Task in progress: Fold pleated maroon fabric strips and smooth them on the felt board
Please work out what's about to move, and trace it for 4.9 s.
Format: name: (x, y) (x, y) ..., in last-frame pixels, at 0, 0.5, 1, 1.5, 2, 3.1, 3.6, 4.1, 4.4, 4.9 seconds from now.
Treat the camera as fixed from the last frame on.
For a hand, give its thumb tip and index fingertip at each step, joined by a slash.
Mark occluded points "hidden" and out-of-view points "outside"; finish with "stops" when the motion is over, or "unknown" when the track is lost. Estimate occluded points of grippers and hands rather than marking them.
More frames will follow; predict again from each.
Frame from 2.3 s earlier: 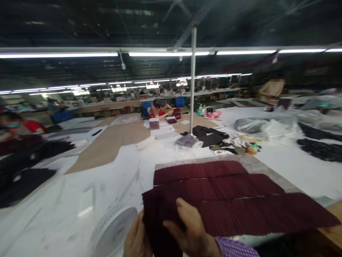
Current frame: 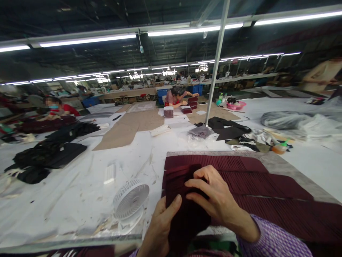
stack of maroon fabric pieces: (184, 206) (182, 204) (188, 200) (187, 199) (183, 198) (185, 201) (184, 201) (184, 203) (185, 203) (189, 206)
left hand: (182, 192)/(187, 186) (179, 190)/(182, 181) (182, 191)/(176, 172) (178, 189)/(176, 175) (176, 190)/(175, 175) (179, 194)/(182, 181) (178, 193)/(182, 182) (157, 178)/(167, 170) (158, 180)/(168, 170) (184, 202)/(183, 182)
right hand: (190, 190)/(187, 185) (193, 193)/(194, 190) (198, 195)/(194, 190) (201, 190)/(200, 182) (198, 191)/(197, 186) (197, 190)/(196, 176) (194, 197)/(187, 184) (193, 199)/(187, 191) (194, 200)/(188, 193) (199, 195)/(198, 181)

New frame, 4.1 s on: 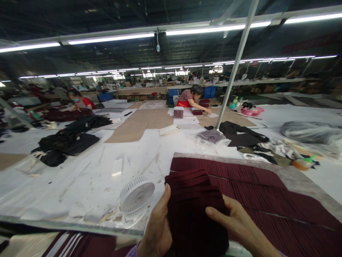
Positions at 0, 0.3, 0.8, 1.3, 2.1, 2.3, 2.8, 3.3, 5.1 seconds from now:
stack of maroon fabric pieces: (195, 212) (197, 213) (201, 217) (199, 218) (195, 213) (194, 213) (194, 211) (195, 212) outside
left hand: (169, 181)/(178, 173) (170, 183)/(179, 174) (196, 212)/(195, 189) (194, 209)/(194, 190) (190, 207)/(189, 186) (190, 207)/(189, 184) (193, 206)/(193, 188) (192, 208)/(192, 188) (210, 184)/(202, 176)
right hand: (205, 209)/(198, 198) (207, 210)/(199, 201) (214, 206)/(212, 190) (213, 209)/(209, 200) (204, 211)/(198, 205) (210, 199)/(206, 181) (204, 197)/(202, 194) (208, 196)/(203, 180) (333, 199)/(340, 203)

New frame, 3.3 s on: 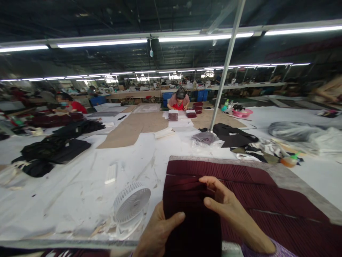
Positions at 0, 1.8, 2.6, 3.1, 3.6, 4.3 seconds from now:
stack of maroon fabric pieces: (192, 216) outside (313, 208) (300, 204) (304, 206) (310, 201)
left hand: (188, 212)/(188, 192) (206, 186)/(198, 178) unknown
right hand: (203, 198)/(199, 182) (317, 193)/(323, 196) unknown

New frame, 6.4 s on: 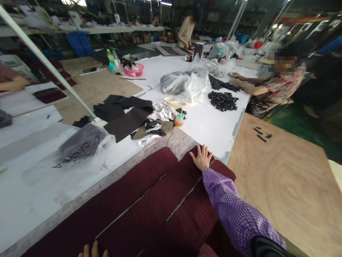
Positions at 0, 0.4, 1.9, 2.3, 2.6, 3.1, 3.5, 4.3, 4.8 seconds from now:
right hand: (192, 152)/(199, 145) (185, 155)/(189, 148) unknown

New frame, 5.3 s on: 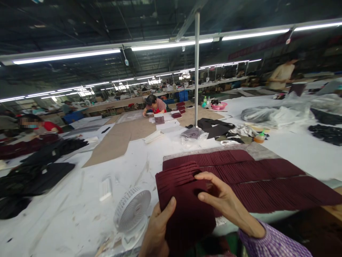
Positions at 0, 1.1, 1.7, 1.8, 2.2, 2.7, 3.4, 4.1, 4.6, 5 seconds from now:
stack of maroon fabric pieces: (185, 206) (184, 205) (186, 208) (186, 208) (188, 213) (183, 208) (183, 209) (186, 212) (185, 215) (182, 215)
left hand: (175, 195)/(173, 181) (176, 195)/(176, 181) (181, 199)/(180, 182) (181, 198)/(181, 183) (179, 201)/(180, 185) (176, 196)/(174, 181) (175, 200)/(179, 187) (181, 204)/(183, 190) (178, 205)/(182, 192) (179, 206)/(184, 195)
right hand: (198, 194)/(196, 180) (195, 193)/(195, 181) (195, 193)/(190, 188) (195, 193)/(191, 190) (198, 197)/(198, 185) (195, 196)/(191, 195) (195, 194)/(194, 178) (193, 201)/(188, 190) (199, 198)/(197, 182) (196, 202)/(193, 182)

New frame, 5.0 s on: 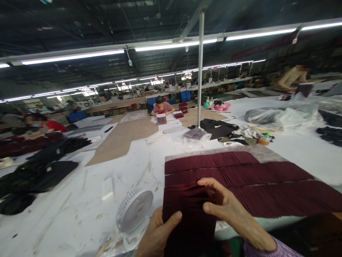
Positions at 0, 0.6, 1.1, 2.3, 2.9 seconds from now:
stack of maroon fabric pieces: (189, 219) (186, 214) (188, 215) (186, 209) (186, 208)
left hand: (184, 209)/(189, 197) (178, 200)/(182, 190) (182, 205)/(182, 190) (162, 182)/(175, 175) (161, 183)/(173, 177)
right hand: (202, 205)/(198, 184) (196, 205)/(188, 196) (195, 205)/(189, 198) (193, 201)/(191, 200) (192, 201)/(187, 194)

